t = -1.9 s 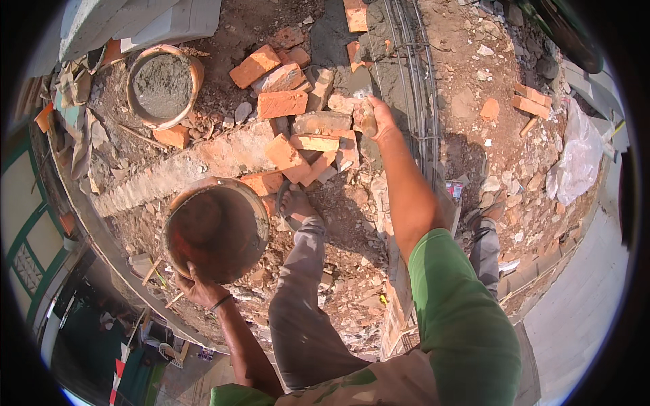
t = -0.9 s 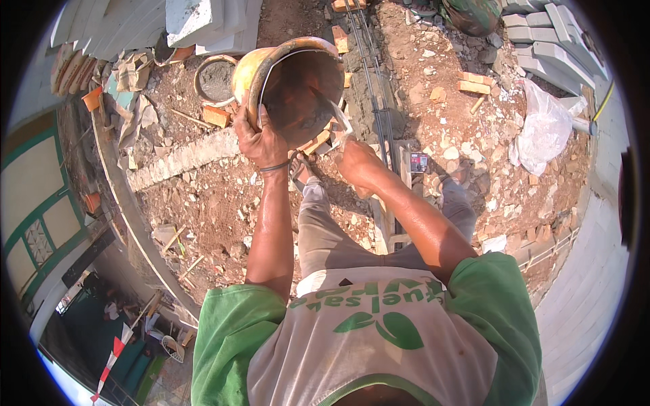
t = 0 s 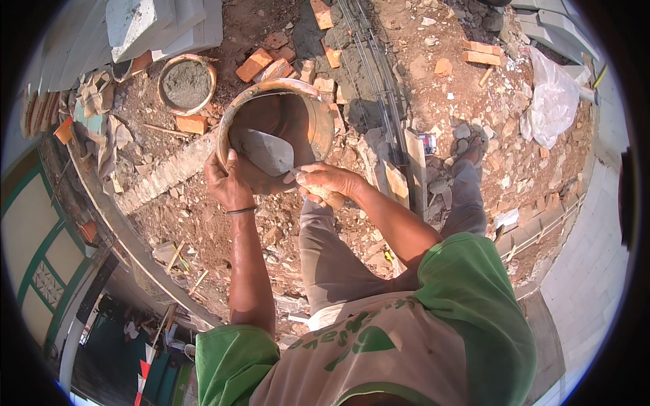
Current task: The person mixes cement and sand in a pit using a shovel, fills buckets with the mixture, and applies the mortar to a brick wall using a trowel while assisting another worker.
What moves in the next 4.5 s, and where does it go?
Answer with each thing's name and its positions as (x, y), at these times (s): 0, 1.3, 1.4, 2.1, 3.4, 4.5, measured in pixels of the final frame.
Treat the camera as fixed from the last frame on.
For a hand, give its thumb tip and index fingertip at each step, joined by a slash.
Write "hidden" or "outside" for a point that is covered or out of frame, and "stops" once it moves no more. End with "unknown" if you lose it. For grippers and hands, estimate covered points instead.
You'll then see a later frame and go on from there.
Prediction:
orange bucket, nearly empty: (276, 135) (258, 217) (259, 220) (222, 271) (120, 101) (120, 101)
steel trowel with wooden handle: (276, 158) (423, 156) (423, 148) (419, 128) (253, 197) (210, 91)
left hand: (232, 152)/(225, 149) (241, 251)/(242, 250) (243, 253)/(245, 251) (235, 285)/(244, 283) (129, 112)/(138, 115) (161, 92)/(169, 95)
right hand: (303, 180)/(295, 183) (429, 197)/(430, 187) (436, 194)/(438, 185) (453, 213)/(459, 184) (237, 226)/(246, 224) (208, 106)/(213, 102)

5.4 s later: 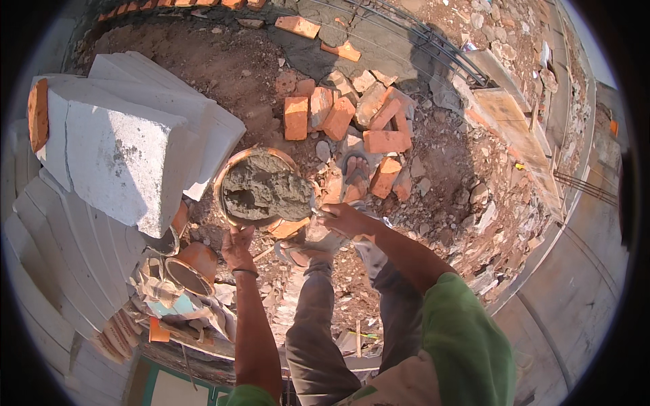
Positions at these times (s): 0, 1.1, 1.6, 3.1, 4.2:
steel trowel with wooden handle: (297, 200) (279, 189) (282, 192) (360, 143) (215, 286)
left hand: (233, 227)/(240, 224) (233, 226)/(235, 225) (235, 216)/(245, 218) (221, 236)/(227, 234) (248, 352)/(264, 333)
right hand: (322, 222)/(321, 215) (307, 203)/(309, 196) (287, 200)/(296, 188) (374, 170)/(376, 173) (259, 367)/(244, 349)

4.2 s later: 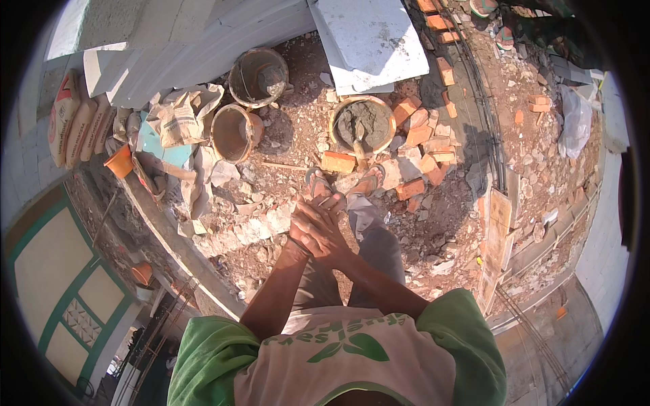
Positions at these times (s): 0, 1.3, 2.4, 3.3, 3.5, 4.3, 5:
steel trowel with wooden handle: (361, 145) (364, 137) (405, 207) (414, 256) (413, 255) (390, 193) (387, 33)
orange bucket full of mortar: (363, 126) (363, 126) (388, 136) (474, 215) (472, 207) (473, 195) hidden
left hand: (306, 210)/(323, 206) (239, 224)/(242, 225) (372, 129)/(366, 138) (470, 222)/(463, 212) (466, 218)/(461, 209) (268, 159)/(261, 152) (214, 160)/(205, 168)
right hand: (314, 226)/(312, 204) (369, 147)/(377, 144) (368, 221)/(366, 222) (389, 249)/(387, 250) (391, 249)/(388, 250) (373, 222)/(375, 221) (380, 60)/(393, 60)

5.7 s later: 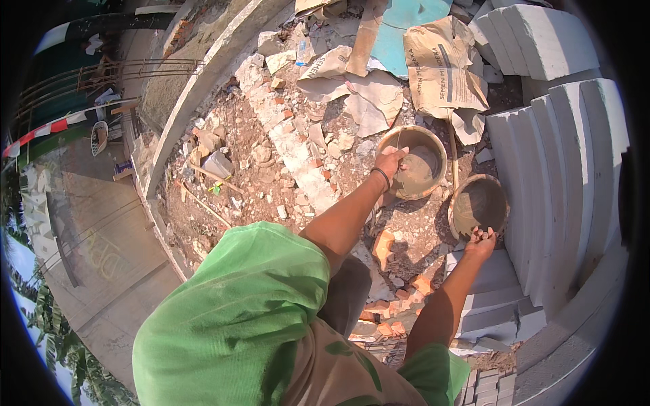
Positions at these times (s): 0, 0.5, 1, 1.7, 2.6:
orange bucket, nearly empty: (411, 162) (188, 202) (129, 153) (89, 18) outside
dark cement-coated bucket: (478, 208) (408, 314) (395, 213) (336, 28) outside
left hand: (405, 151)/(402, 157) (174, 194)/(181, 205) (113, 128)/(119, 137) (70, 29)/(74, 29) outside
right hand: (494, 232)/(490, 231) (437, 333)/(433, 323) (421, 313)/(415, 306) (352, 10)/(351, 15) outside

